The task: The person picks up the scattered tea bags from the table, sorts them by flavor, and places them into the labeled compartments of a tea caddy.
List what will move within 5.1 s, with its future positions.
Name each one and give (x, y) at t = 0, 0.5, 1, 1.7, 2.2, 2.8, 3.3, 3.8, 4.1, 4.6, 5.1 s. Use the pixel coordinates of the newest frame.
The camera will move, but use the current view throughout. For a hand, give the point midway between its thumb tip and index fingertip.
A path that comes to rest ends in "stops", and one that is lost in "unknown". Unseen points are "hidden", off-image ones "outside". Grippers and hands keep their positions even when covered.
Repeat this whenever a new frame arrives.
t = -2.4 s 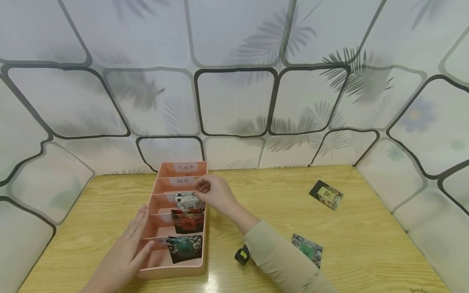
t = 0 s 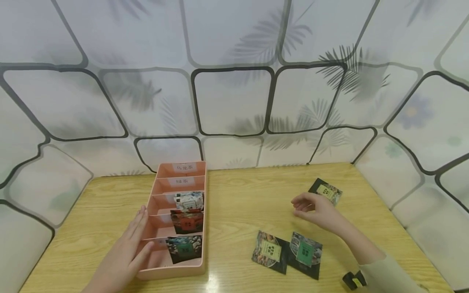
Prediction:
black tea bag with green label: (305, 254) (305, 254) (305, 254) (304, 251) (303, 241) (292, 223) (269, 205) (244, 194) (232, 190) (212, 177) (195, 170)
right hand: (292, 207) (303, 228) (304, 242) (303, 246) (301, 232) (291, 213) (270, 195) (245, 185) (231, 180) (212, 170) (197, 161)

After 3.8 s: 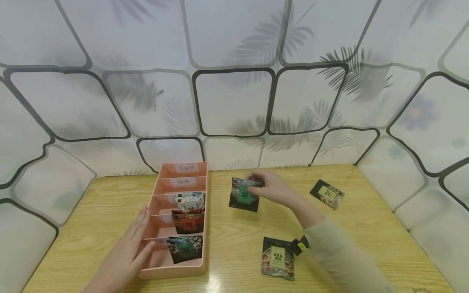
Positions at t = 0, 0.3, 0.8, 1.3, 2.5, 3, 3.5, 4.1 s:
black tea bag with green label: (245, 195) (233, 190) (213, 178) (196, 171) (193, 182) stops
right hand: (245, 186) (232, 181) (213, 170) (199, 162) (195, 178) (196, 180) (197, 177) (201, 168)

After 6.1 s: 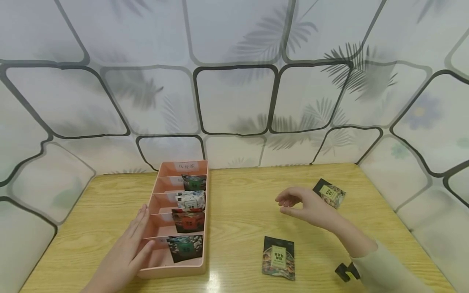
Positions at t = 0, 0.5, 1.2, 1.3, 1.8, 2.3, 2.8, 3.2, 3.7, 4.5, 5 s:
black tea bag with yellow label: (278, 258) (278, 258) (278, 258) (278, 258) (279, 258) (280, 249) (274, 230) (264, 214) (238, 185) (203, 155) (194, 158)
right hand: (277, 205) (282, 224) (279, 247) (278, 247) (276, 250) (277, 244) (272, 224) (262, 212) (238, 180) (206, 154) (198, 156)

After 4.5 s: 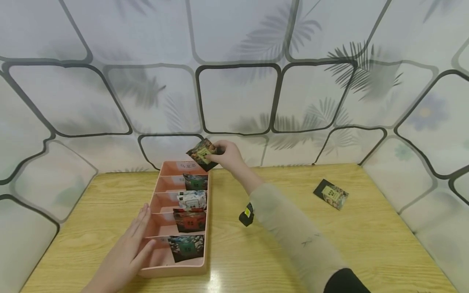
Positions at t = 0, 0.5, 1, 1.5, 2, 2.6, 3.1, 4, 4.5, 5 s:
black tea bag with yellow label: (204, 155) (195, 157) (194, 165) (195, 169) stops
right hand: (208, 154) (200, 156) (199, 165) (200, 166) (216, 157) (262, 152) (313, 156) (347, 188) (341, 193) (337, 197)

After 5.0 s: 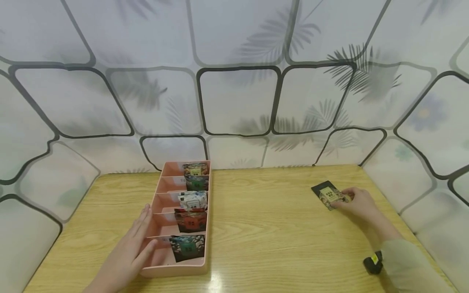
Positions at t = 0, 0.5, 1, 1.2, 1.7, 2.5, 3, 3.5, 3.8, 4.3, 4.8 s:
black tea bag with yellow label: (328, 195) (333, 190) (321, 182) (311, 178) (279, 167) (227, 161) (206, 159) (197, 161) (195, 165) (194, 170) (193, 169)
right hand: (337, 197) (343, 194) (330, 179) (317, 172) (282, 159) (232, 152) (210, 150) (199, 152) (197, 159) (197, 167) (197, 168)

